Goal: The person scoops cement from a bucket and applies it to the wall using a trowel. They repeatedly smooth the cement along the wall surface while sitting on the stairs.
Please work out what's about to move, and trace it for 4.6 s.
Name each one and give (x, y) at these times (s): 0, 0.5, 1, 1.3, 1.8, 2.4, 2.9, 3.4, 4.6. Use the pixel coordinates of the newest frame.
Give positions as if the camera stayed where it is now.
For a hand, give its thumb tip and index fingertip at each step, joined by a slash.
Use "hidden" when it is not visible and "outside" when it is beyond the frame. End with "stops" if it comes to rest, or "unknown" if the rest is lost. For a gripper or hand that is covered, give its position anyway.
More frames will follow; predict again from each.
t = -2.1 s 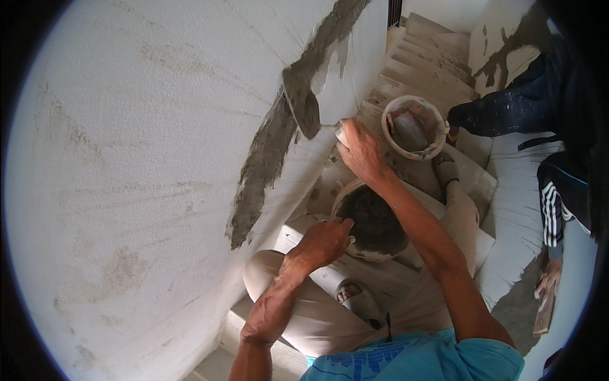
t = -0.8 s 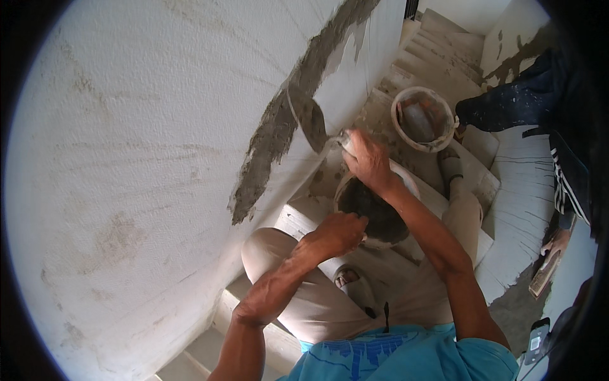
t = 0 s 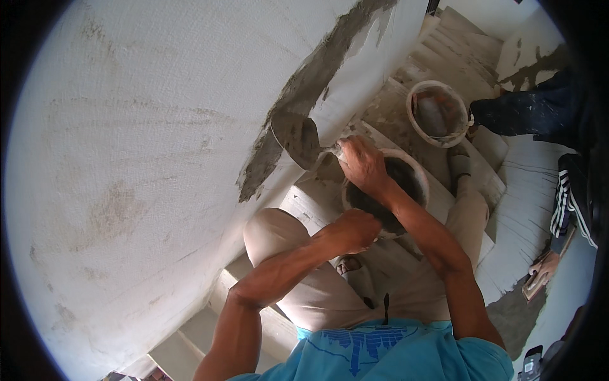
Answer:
metal trowel with pale handle: (304, 144) (310, 157) (379, 43) (374, 27) (374, 37) (370, 46) (368, 32) (381, 12) (383, 16)
left hand: (370, 241)/(365, 236) (368, 240)/(367, 234) (370, 237)/(367, 228) (369, 234)/(368, 226) (368, 232)/(367, 225) (369, 230)/(368, 224) stops
right hand: (344, 155)/(342, 143) (350, 165)/(350, 152) (382, 88)/(392, 77) (377, 72)/(387, 63) (379, 82)/(387, 73) (381, 87)/(390, 77) (383, 75)/(391, 67) (393, 56)/(402, 47) (395, 55)/(402, 46)

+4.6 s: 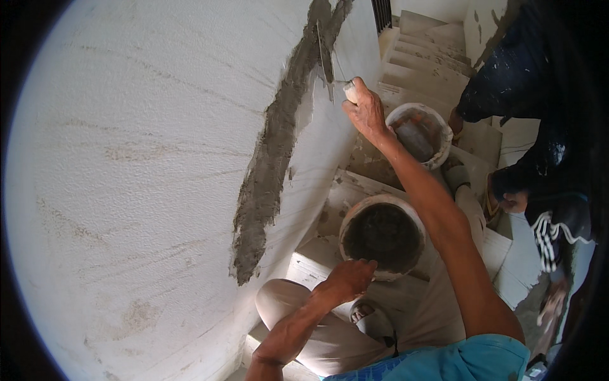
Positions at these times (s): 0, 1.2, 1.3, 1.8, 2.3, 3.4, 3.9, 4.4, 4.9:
metal trowel with pale handle: (327, 66) (326, 90) (324, 83) (334, 97) (326, 74) (319, 101) (325, 83) (325, 71) (324, 66)
right hand: (351, 102)/(355, 89) (352, 121)/(355, 109) (351, 116)/(353, 103) (356, 134)/(359, 120) (337, 114)/(345, 104) (345, 136)/(351, 124) (347, 123)/(352, 112) (346, 113)/(351, 101) (346, 106)/(351, 93)

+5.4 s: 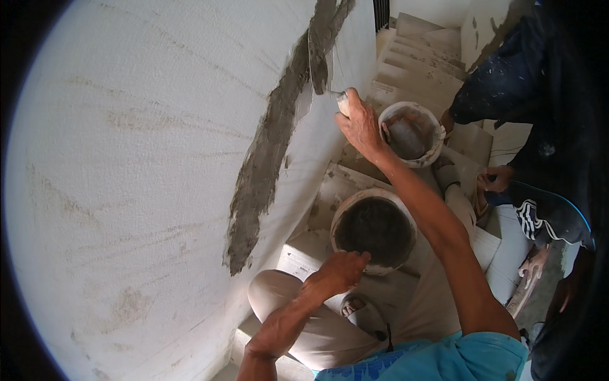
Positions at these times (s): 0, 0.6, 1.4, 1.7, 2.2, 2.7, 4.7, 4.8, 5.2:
metal trowel with pale handle: (320, 74) (315, 102) (301, 132) (310, 110) (308, 125) (302, 144) (279, 201) (283, 193) (272, 209)
left hand: (355, 273)/(362, 261) (355, 274)/(362, 263) (357, 273)/(363, 263) (356, 275)/(364, 265) (368, 282)/(375, 267) (368, 287)/(376, 270) (371, 295)/(383, 276) stops
right hand: (340, 115)/(346, 103) (333, 138)/(341, 125) (324, 165)/(329, 152) (326, 152)/(333, 139) (323, 166)/(330, 151) (321, 179)/(327, 165) (309, 216)/(309, 203) (309, 213)/(311, 200) (305, 220)/(304, 208)

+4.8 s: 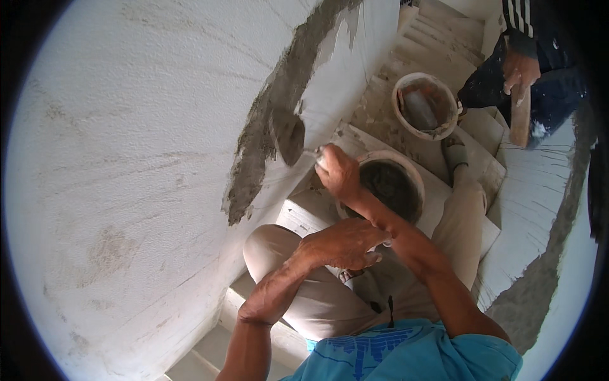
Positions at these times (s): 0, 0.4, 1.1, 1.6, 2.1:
metal trowel with pale handle: (291, 140) (278, 156) (320, 113) (327, 56) (321, 70)
left hand: (376, 258)/(390, 238) (374, 256)/(387, 239) (379, 251)/(392, 229) (127, 338)/(69, 314) (77, 303)/(40, 295)
right hand: (317, 164)/(321, 149) (311, 171)/(312, 158) (334, 152)/(340, 138) (338, 101)/(345, 93) (329, 118)/(336, 108)

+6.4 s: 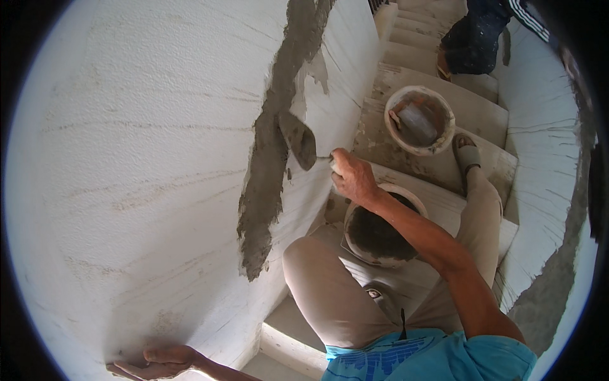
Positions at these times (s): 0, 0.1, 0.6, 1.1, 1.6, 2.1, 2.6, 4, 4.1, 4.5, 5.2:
metal trowel with pale handle: (303, 145) (311, 116) (304, 154) (295, 173) (293, 203) (292, 199) (287, 214) (306, 225) (309, 205) (300, 229) (302, 211)
left hand: (146, 355)/(114, 360) (145, 354)/(114, 359) (147, 354)/(112, 358) (147, 355)/(114, 359) (145, 355)/(114, 361) (147, 355)/(114, 359) (145, 355)/(114, 360) (146, 354)/(119, 359) (145, 352)/(119, 358) (145, 349)/(121, 348) (145, 351)/(122, 343)
right hand: (338, 165)/(339, 155) (337, 153)/(340, 143) (332, 179)/(335, 167) (327, 188)/(328, 175) (326, 212)/(325, 199) (326, 210)/(324, 199) (321, 224)/(320, 213) (321, 254)/(324, 239) (317, 243)/(322, 228) (318, 254)/(321, 240) (315, 243)/(319, 228)

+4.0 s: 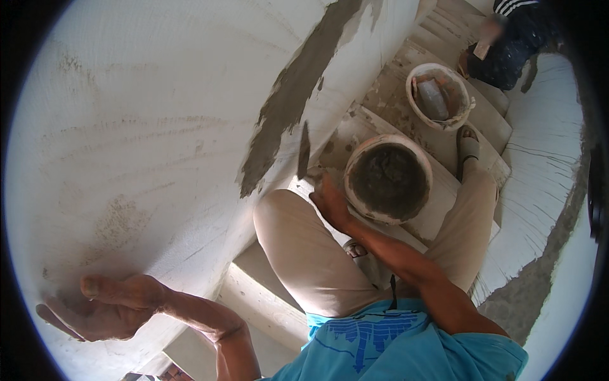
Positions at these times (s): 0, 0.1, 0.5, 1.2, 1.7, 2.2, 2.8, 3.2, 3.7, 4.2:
metal trowel with pale handle: (304, 158) (313, 136) (296, 162) (303, 141) (297, 159) (296, 166) (293, 183) (331, 183) (367, 172) (373, 183)
left hand: (82, 287)/(47, 294) (81, 283)/(48, 293) (81, 277)/(52, 277) (79, 279)/(54, 268) (78, 280)/(56, 265) (78, 284)/(57, 273) (79, 282)/(59, 277) (90, 292)/(65, 294) (310, 235)/(306, 205) (301, 214)/(272, 188)
right hand: (313, 193)/(320, 178) (312, 179)/(321, 164) (309, 193)/(315, 178) (309, 179)/(318, 163) (310, 192)/(315, 178) (311, 195)/(317, 181) (319, 209)/(319, 199) (356, 210)/(351, 195) (401, 206)/(399, 188) (412, 202)/(403, 185)

